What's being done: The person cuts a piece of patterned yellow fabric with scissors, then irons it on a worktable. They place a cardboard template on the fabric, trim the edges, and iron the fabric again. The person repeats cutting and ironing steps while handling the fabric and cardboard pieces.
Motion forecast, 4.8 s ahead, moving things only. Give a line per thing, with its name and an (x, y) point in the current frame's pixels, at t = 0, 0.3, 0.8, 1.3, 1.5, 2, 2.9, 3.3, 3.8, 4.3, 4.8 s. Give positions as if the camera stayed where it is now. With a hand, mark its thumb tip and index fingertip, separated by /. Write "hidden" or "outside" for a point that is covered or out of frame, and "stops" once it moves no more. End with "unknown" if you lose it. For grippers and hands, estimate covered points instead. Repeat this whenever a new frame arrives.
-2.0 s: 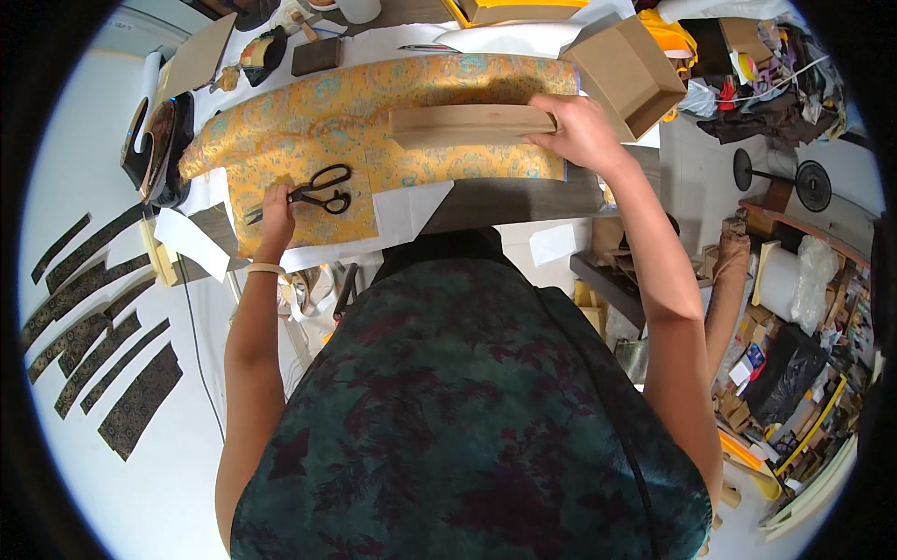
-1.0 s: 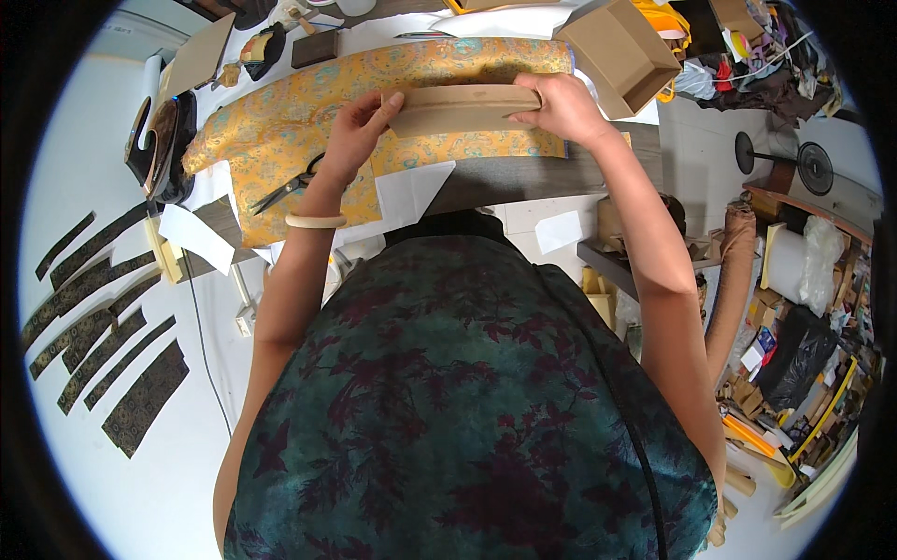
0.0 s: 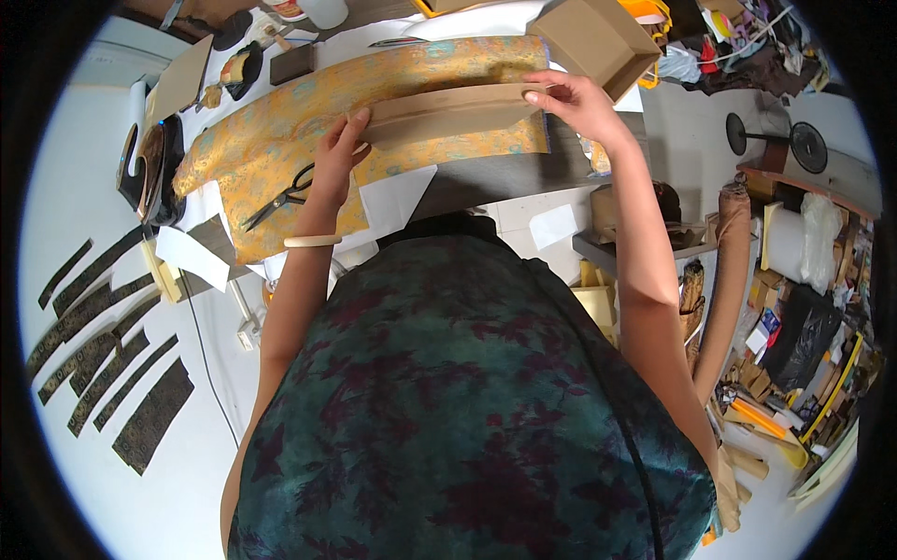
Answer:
shallow brown cardboard tray: (448, 112) (452, 111) (454, 111) (454, 108) (456, 109) (452, 108) (452, 107) (453, 110) (458, 110) (462, 109) (469, 109)
left hand: (361, 115)/(367, 117) (359, 113)/(367, 117) (359, 113)/(366, 119) (360, 114)/(367, 117) (361, 114)/(368, 118) (358, 112)/(365, 115) (360, 109)/(365, 115) (360, 114)/(366, 118) (386, 118)/(377, 89) (441, 144)/(458, 104) (426, 144)/(454, 105)
right hand: (526, 101)/(524, 75) (529, 103)/(524, 80) (529, 102)/(527, 77) (529, 103)/(528, 79) (529, 103)/(528, 79) (527, 101)/(523, 76) (529, 100)/(528, 79) (529, 105)/(530, 83) (532, 109)/(533, 85) (586, 119)/(581, 115) (595, 171)/(596, 162)

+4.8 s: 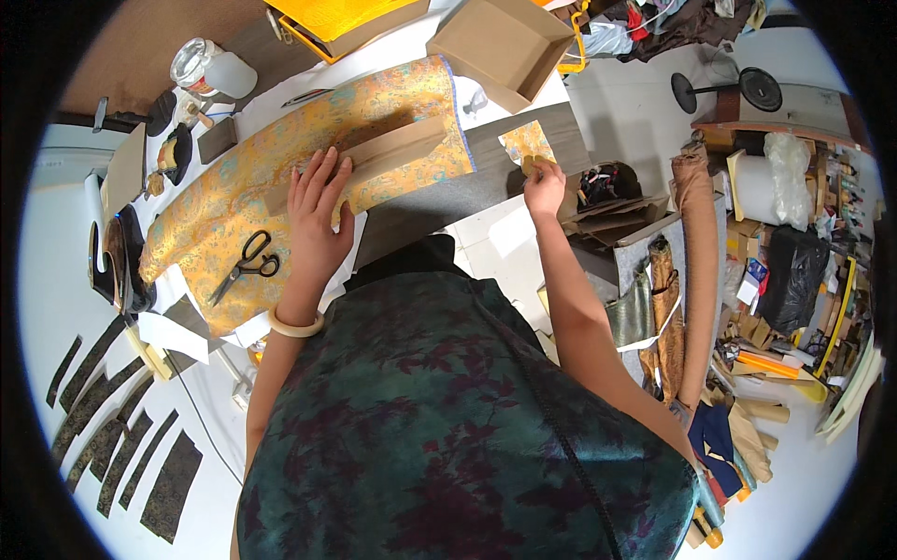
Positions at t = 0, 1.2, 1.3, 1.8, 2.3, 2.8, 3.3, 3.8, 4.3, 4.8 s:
small square yellow fabric scrap: (527, 144) (531, 149) (531, 149) (531, 149) (527, 147) (510, 159) (491, 149) (464, 203) (461, 201) (456, 203)
left hand: (340, 203)/(352, 160) (333, 212)/(341, 176) (331, 210)/(340, 174) (330, 204)/(342, 169) stops
right hand: (533, 173)/(533, 164) (445, 212)/(440, 211) (450, 212)/(445, 210) (461, 211)/(455, 210) (533, 167)/(547, 167) (528, 166)/(516, 149) (502, 158)/(496, 138) (480, 211)/(471, 192) (476, 209)/(467, 189) (470, 212)/(463, 193)

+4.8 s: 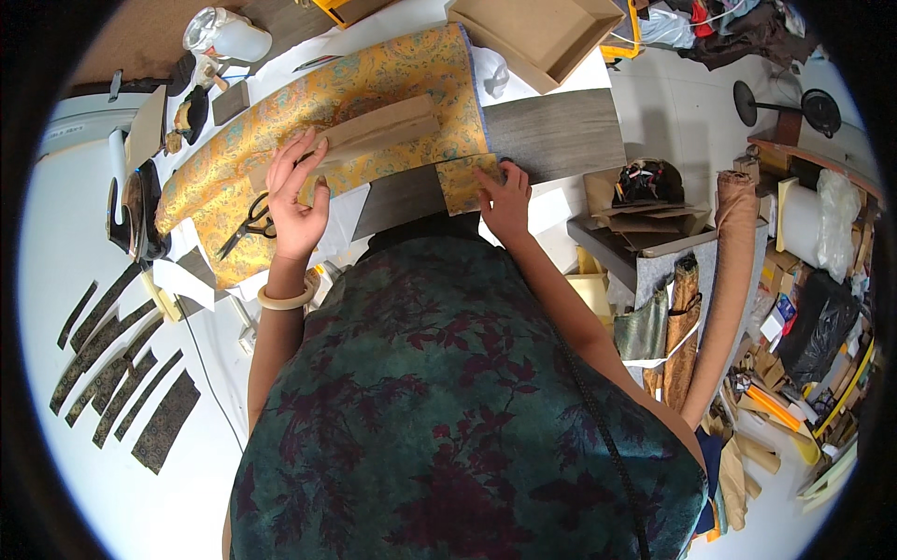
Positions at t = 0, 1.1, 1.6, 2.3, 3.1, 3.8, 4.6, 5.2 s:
black scissors: (245, 227) (245, 227) (245, 227) (397, 239) (565, 107) (542, 95) (524, 89) (511, 81)
shallow brown cardboard tray: (355, 134) (358, 138) (350, 138) (340, 152) (351, 157) stops
small square yellow fabric scrap: (467, 183) (541, 159) stops
left hand: (319, 182)/(328, 145) (326, 179)/(332, 151) (338, 165)/(339, 140) (343, 169)/(344, 151) (358, 177)/(334, 153) (355, 182)/(334, 158) unknown
right hand: (483, 194)/(477, 173) (552, 172)/(545, 148) (305, 235)/(293, 226) (419, 247)/(411, 225) (589, 138)/(588, 122) (568, 125)/(571, 114) (550, 121)/(558, 108) (539, 106)/(546, 96)

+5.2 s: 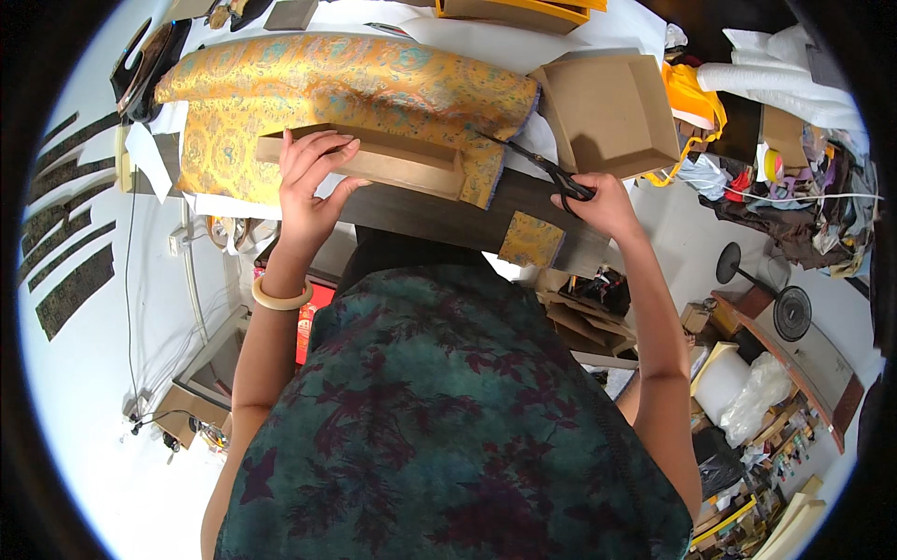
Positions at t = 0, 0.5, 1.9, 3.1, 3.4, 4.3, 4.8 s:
black scissors: (549, 169) (550, 168) (530, 158) (507, 151) (497, 147) (469, 140) (449, 129)
right hand: (556, 199)/(567, 192) (557, 199)/(570, 193) (540, 190)/(551, 181) (520, 184)/(525, 175) (510, 181)/(518, 170) (469, 162)/(479, 157) (456, 155)/(468, 154)

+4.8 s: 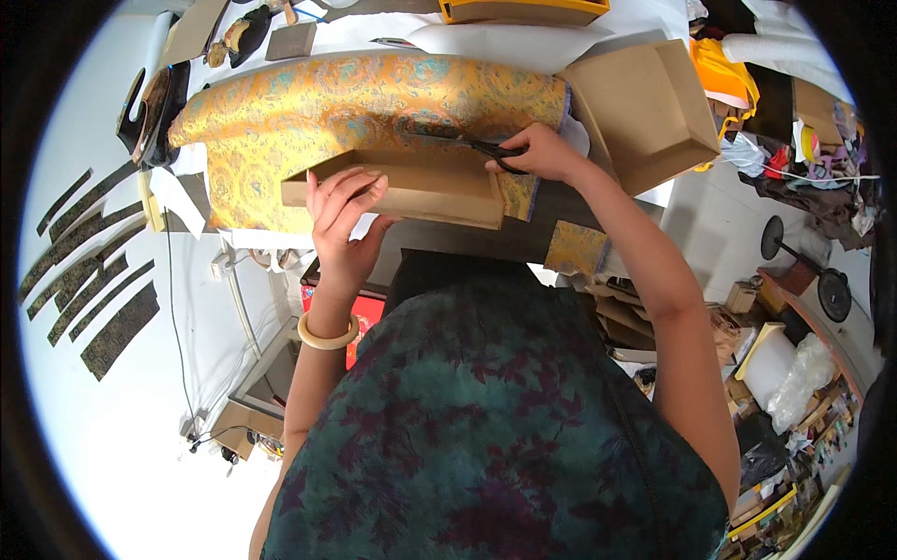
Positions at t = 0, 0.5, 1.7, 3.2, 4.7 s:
black scissors: (479, 146) (467, 146) (427, 130) (361, 259) (331, 193)
shallow brown cardboard tray: (404, 189) (403, 184) (381, 180) (399, 175) (394, 172)
left hand: (393, 215)/(389, 184) (392, 218)/(390, 186) (415, 204)/(410, 167) (393, 183)/(440, 153) (386, 171)/(432, 144)
right hand: (490, 169)/(502, 165) (475, 169)/(484, 161) (463, 147)/(462, 139) (356, 298)/(363, 292) (322, 216)/(324, 217)

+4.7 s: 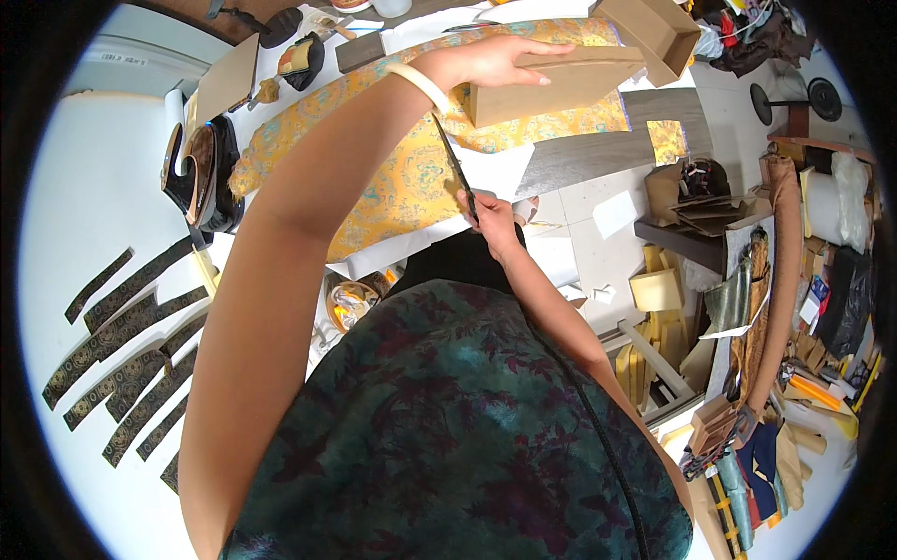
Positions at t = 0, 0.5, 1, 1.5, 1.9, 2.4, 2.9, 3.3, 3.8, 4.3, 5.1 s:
black scissors: (458, 171) (456, 171) (469, 197) (469, 192) (466, 180) (458, 171) (455, 170) (455, 167) (717, 210) (558, 75) (518, 95)
shallow brown cardboard tray: (555, 84) (555, 84) (553, 84) (554, 83) (554, 83) (553, 83) (554, 83) (554, 81) (577, 105) stops
left hand: (549, 84)/(579, 51) (548, 79)/(580, 49) (550, 85)/(578, 51) (548, 79)/(578, 48) (545, 76)/(577, 45) (546, 77)/(577, 49) (546, 76)/(577, 47) (543, 77)/(575, 46) (551, 134)/(594, 98) (552, 161)/(601, 127) (551, 147)/(603, 118)
right hand: (459, 194)/(456, 202) (459, 192)/(456, 209) (477, 227)/(475, 239) (477, 216)/(474, 225) (473, 204)/(468, 214) (464, 193)/(461, 208) (459, 193)/(454, 206) (459, 194)/(456, 209) (728, 279)/(717, 251) (585, 88)/(591, 82) (541, 104)/(534, 101)

